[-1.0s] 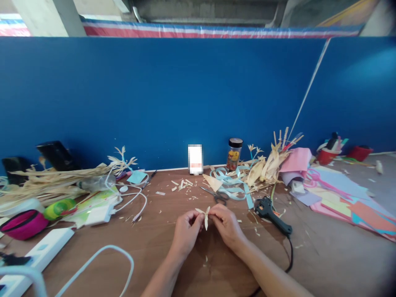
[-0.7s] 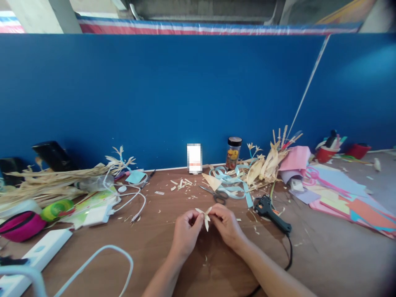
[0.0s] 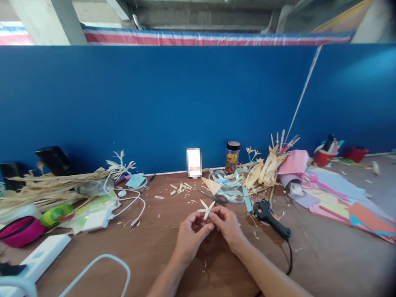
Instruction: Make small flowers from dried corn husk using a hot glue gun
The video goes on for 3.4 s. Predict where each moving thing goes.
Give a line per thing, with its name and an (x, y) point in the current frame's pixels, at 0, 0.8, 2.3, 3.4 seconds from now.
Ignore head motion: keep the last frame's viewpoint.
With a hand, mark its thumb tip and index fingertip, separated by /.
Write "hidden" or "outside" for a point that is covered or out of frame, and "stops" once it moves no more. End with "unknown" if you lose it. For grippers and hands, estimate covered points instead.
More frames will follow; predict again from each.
small corn husk flower: (207, 210) (205, 218) (199, 214) (186, 207)
left hand: (212, 225)/(209, 215) (208, 223)/(206, 221) (203, 218)/(204, 220) (187, 211)/(186, 212)
right hand: (209, 214)/(209, 215) (205, 221)/(206, 223) (205, 221)/(205, 224) (245, 196)/(244, 199)

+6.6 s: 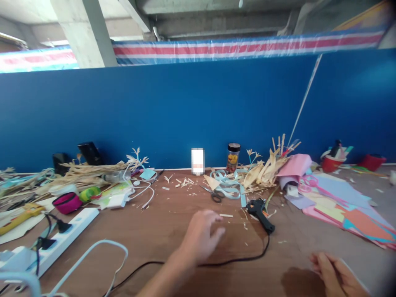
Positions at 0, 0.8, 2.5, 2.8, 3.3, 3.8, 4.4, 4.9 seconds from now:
small stack of corn husk petals: hidden hidden hidden hidden (189, 187) (186, 200) (176, 196) (181, 197)
left hand: (220, 227)/(222, 219) (195, 276)/(196, 262) (199, 240)/(203, 236) (194, 207)/(198, 193) (182, 196)/(184, 192) (183, 196)/(187, 200) (178, 198)/(178, 196) (186, 196)/(188, 195)
right hand: (315, 260)/(310, 258) (217, 195)/(214, 194) (192, 191)/(192, 192) (191, 181)/(193, 181) (192, 187)/(192, 191) (188, 204)/(189, 209) (189, 188)/(188, 190) (187, 195)/(190, 195)

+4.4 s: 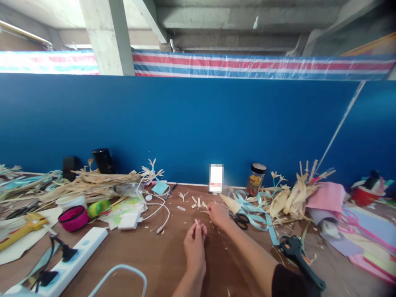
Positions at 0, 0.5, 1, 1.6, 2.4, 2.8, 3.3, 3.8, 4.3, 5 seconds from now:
small stack of corn husk petals: (197, 222) (204, 225) (208, 226) (198, 224) (206, 222) (209, 222) (210, 223) (198, 222) stops
left hand: (199, 225)/(199, 221) (212, 226)/(211, 223) (210, 225)/(209, 227) (206, 224)/(205, 224) (209, 226)/(208, 223) (211, 227)/(211, 224) (212, 227)/(212, 225) (202, 224)/(202, 224) stops
right hand: (209, 211)/(208, 213) (212, 224)/(213, 223) (217, 226)/(219, 225) (207, 205)/(207, 206) (209, 226)/(212, 229) (211, 227)/(214, 231) (212, 228)/(214, 234) (205, 207)/(203, 208) (197, 203)/(198, 199) (197, 203)/(199, 198)

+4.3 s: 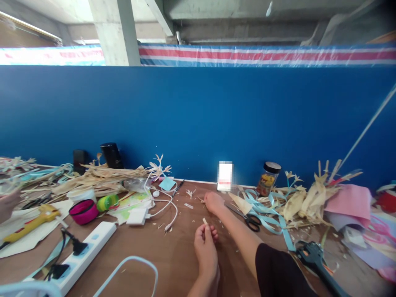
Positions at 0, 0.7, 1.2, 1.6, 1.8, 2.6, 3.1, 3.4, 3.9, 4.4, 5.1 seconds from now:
small stack of corn husk petals: (205, 222) (207, 223) (209, 222) (224, 225) (229, 228) (231, 228) (225, 225) (226, 225) (193, 216) (206, 215) (200, 215)
left hand: (209, 224)/(209, 225) (210, 225)/(211, 225) (212, 224)/(212, 226) (228, 230)/(228, 229) (231, 233)/(231, 231) (236, 236)/(235, 232) (229, 232)/(229, 230) (231, 232)/(231, 233) (200, 220)/(201, 218) (211, 219)/(211, 220) (205, 218)/(205, 219)
right hand: (205, 200)/(206, 197) (205, 200)/(207, 196) (224, 203)/(219, 205) (242, 233)/(242, 238) (234, 237)/(233, 243) (235, 235)/(234, 242) (245, 234)/(241, 231) (233, 241)/(230, 249) (270, 276)/(272, 294) (225, 243)/(219, 232) outside

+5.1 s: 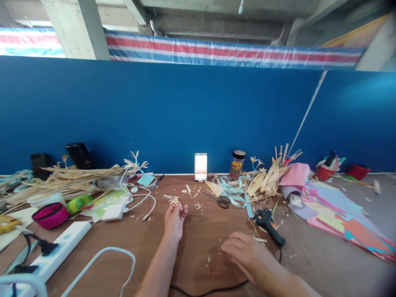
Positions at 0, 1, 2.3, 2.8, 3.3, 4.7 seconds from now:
narrow corn husk strips: hidden hidden (216, 231) (263, 253) (232, 289) (213, 203)
right hand: (235, 257)/(221, 253) (217, 221)/(212, 219) (220, 220)/(216, 215) (266, 246)/(260, 232) (234, 273)/(229, 257) (216, 202)/(215, 206)

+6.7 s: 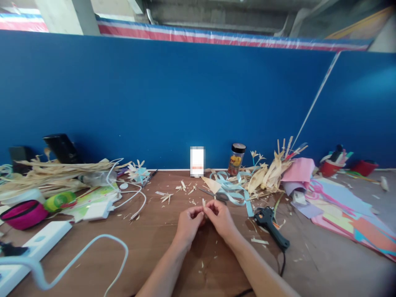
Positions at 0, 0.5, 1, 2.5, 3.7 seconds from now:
narrow corn husk strips: (204, 205) (195, 201) (202, 203) (206, 205) (206, 206)
left hand: (205, 211)/(205, 208) (198, 206)/(198, 204) (204, 209)/(205, 207) (209, 212)/(209, 212) (208, 212)/(208, 212)
right hand: (207, 207)/(207, 210) (220, 205)/(215, 200) (207, 204)/(205, 205) (207, 205)/(208, 201) (208, 206)/(209, 201)

